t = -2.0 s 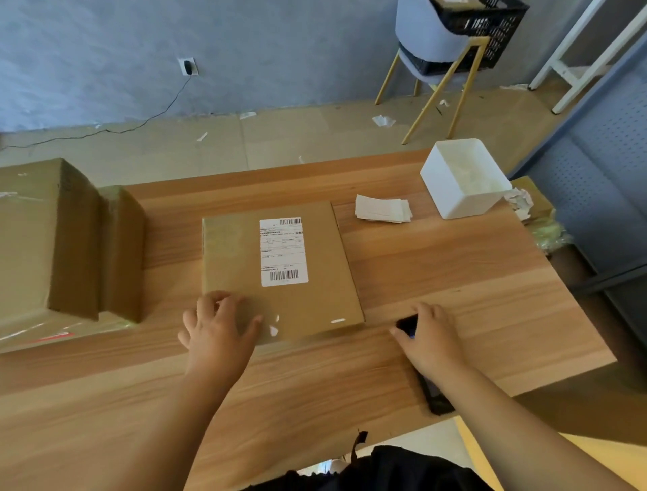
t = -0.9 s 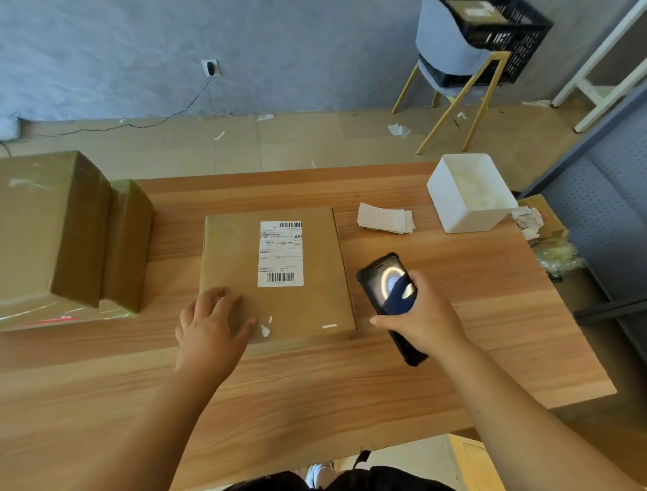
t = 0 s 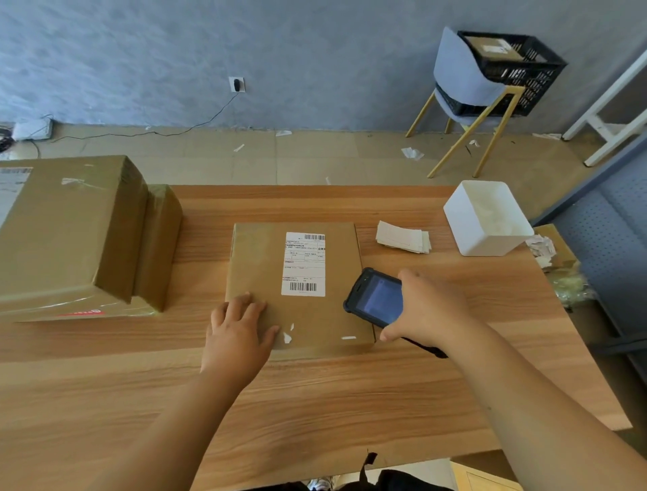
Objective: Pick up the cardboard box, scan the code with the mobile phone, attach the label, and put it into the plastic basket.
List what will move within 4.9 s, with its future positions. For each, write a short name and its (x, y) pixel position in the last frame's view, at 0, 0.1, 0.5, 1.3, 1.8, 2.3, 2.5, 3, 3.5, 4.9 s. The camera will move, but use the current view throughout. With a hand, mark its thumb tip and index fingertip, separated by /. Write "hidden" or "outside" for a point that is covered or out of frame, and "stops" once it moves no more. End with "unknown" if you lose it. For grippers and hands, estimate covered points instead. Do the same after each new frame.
black mobile phone: (394, 312) (406, 318) (434, 370) (429, 381) stops
white adhesive label: hidden hidden hidden hidden (402, 240) (415, 243) (420, 226) (364, 255) (345, 271) (326, 300)
left hand: (275, 325)/(261, 301) (277, 328)/(265, 304) (297, 336)/(295, 315) (329, 278)/(325, 264) (355, 248)/(340, 251) (349, 260)/(340, 250) (347, 261)/(341, 246) (329, 266)/(333, 269) (302, 288)/(313, 289) (315, 278)/(327, 283)
right hand: (379, 339)/(402, 297) (383, 336)/(414, 300) (407, 369)/(441, 360) (419, 287)/(429, 285) (411, 241)/(422, 242) (432, 241)/(436, 241) (433, 232)/(437, 233) (379, 266)/(382, 259) (362, 279)/(367, 275) (326, 283)/(313, 273)

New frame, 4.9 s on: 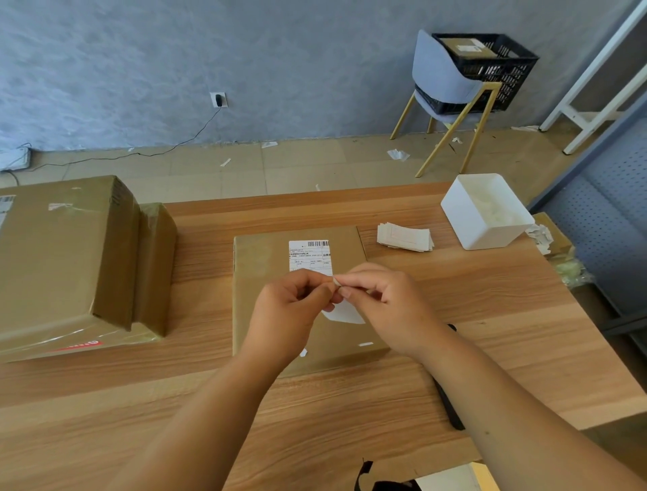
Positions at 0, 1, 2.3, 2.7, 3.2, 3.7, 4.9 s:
white adhesive label: (344, 307) (355, 312) (360, 322) (401, 289) (490, 281) (547, 250) (490, 255)
label backing paper: hidden hidden hidden (378, 291) (396, 279) (489, 197) hidden
left hand: (330, 285)/(343, 289) (339, 293)/(350, 297) (350, 302)/(358, 308) (350, 296)/(360, 304) (385, 274)/(382, 278) (483, 203)/(486, 206) (483, 257)/(483, 271)
right hand: (341, 289)/(326, 279) (345, 294)/(332, 287) (357, 292)/(345, 305) (421, 278)/(409, 287) (526, 265)/(513, 275) (564, 236)/(561, 247) (525, 271)/(503, 264)

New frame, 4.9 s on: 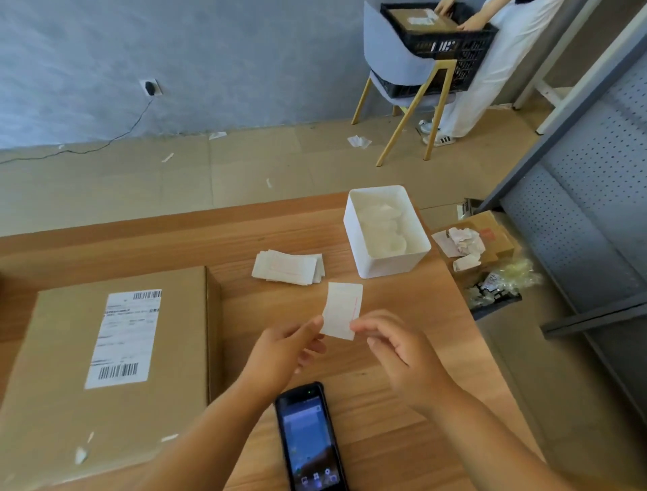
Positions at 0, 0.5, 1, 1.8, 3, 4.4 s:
flat cardboard box: (111, 370) (111, 370) (111, 370) (111, 370) (114, 372) outside
white adhesive label: (342, 310) (214, 384) (90, 434) (63, 424) (65, 425) outside
left hand: (322, 319)/(327, 334) (186, 389)/(181, 395) (44, 451)/(26, 431) (6, 435)/outside (6, 400)/(6, 382) unknown
right hand: (369, 337)/(345, 328) (237, 374)/(233, 363) (124, 415)/(103, 421) (86, 414)/(80, 406) (165, 372)/(198, 334) outside

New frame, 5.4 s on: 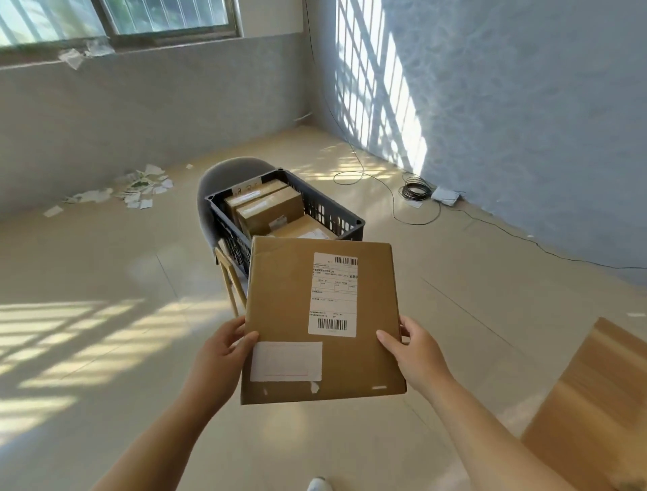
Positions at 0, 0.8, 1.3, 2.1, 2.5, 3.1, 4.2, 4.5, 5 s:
flat cardboard box: (323, 317) (284, 205) (296, 222) (290, 222) (290, 222) hidden hidden hidden hidden
white adhesive label: (286, 361) (259, 221) (276, 227) (270, 225) (270, 225) hidden hidden hidden hidden
left hand: (254, 330)/(257, 315) (244, 193)/(248, 186) (265, 211)/(271, 207) (303, 216)/(307, 213) (351, 300)/(358, 294) (552, 481)/(548, 471) outside outside outside
right hand: (380, 329)/(381, 318) (306, 226)/(313, 223) (303, 237)/(312, 237) (346, 241)/(365, 244) (414, 386)/(444, 388) outside outside unknown

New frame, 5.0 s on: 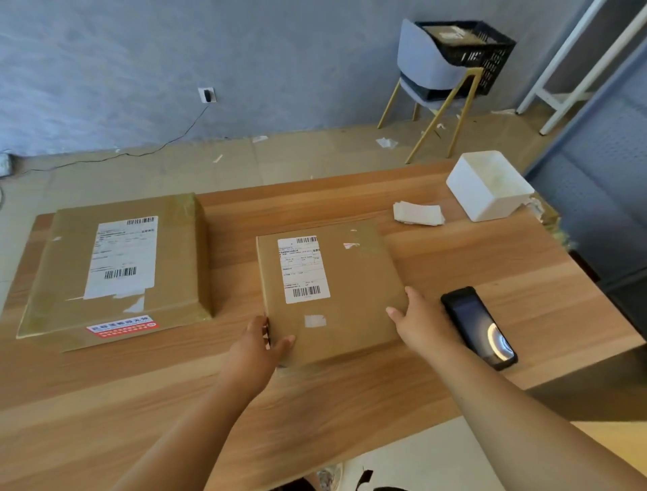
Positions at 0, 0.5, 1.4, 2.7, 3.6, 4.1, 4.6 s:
black mobile phone: (479, 328) (479, 328) (472, 318) (435, 291) (475, 331) (478, 321) (478, 321)
left hand: (291, 337)/(273, 321) (322, 305)/(316, 292) (369, 323)/(367, 309) (315, 332)/(296, 310) (372, 304)/(365, 295) (377, 260)/(370, 246) (383, 247)/(366, 247)
right hand: (389, 303)/(404, 285) (441, 318)/(448, 314) (455, 339)/(481, 304) (436, 323)/(434, 278) (449, 323)/(478, 312) (441, 230)/(446, 226) (431, 220)/(438, 214)

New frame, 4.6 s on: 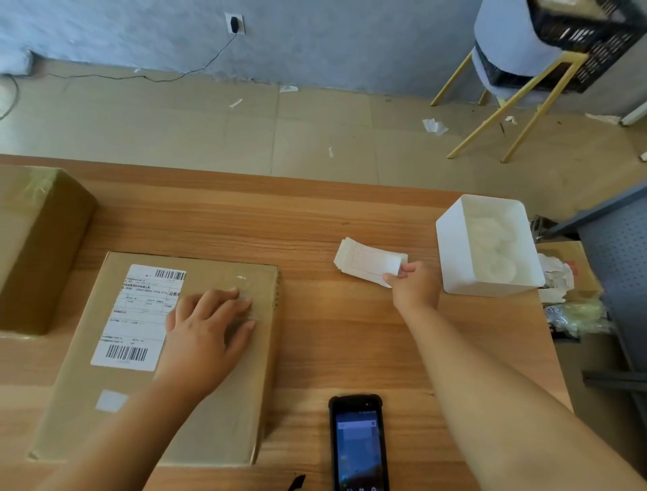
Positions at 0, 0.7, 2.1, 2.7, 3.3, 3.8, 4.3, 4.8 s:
second white adhesive label: (374, 263) (360, 267) (156, 371) (120, 421) (182, 434) (369, 359) (497, 354) (568, 349)
second label backing paper: hidden hidden hidden hidden (164, 411) (271, 363) (409, 290) (510, 250)
left hand: (252, 325)/(246, 308) (222, 349)/(225, 318) (86, 397)/(86, 418) (101, 403)/(100, 422) (168, 417)/(166, 435) (221, 361)/(216, 376) (403, 295)/(410, 297) (486, 250)/(492, 250)
right hand: (386, 275)/(399, 269) (373, 286)/(378, 282) (184, 381)/(224, 372) (118, 406)/(95, 408) (205, 393)/(191, 406) (417, 367)/(404, 362) (524, 339)/(517, 349) (590, 348)/(590, 361)

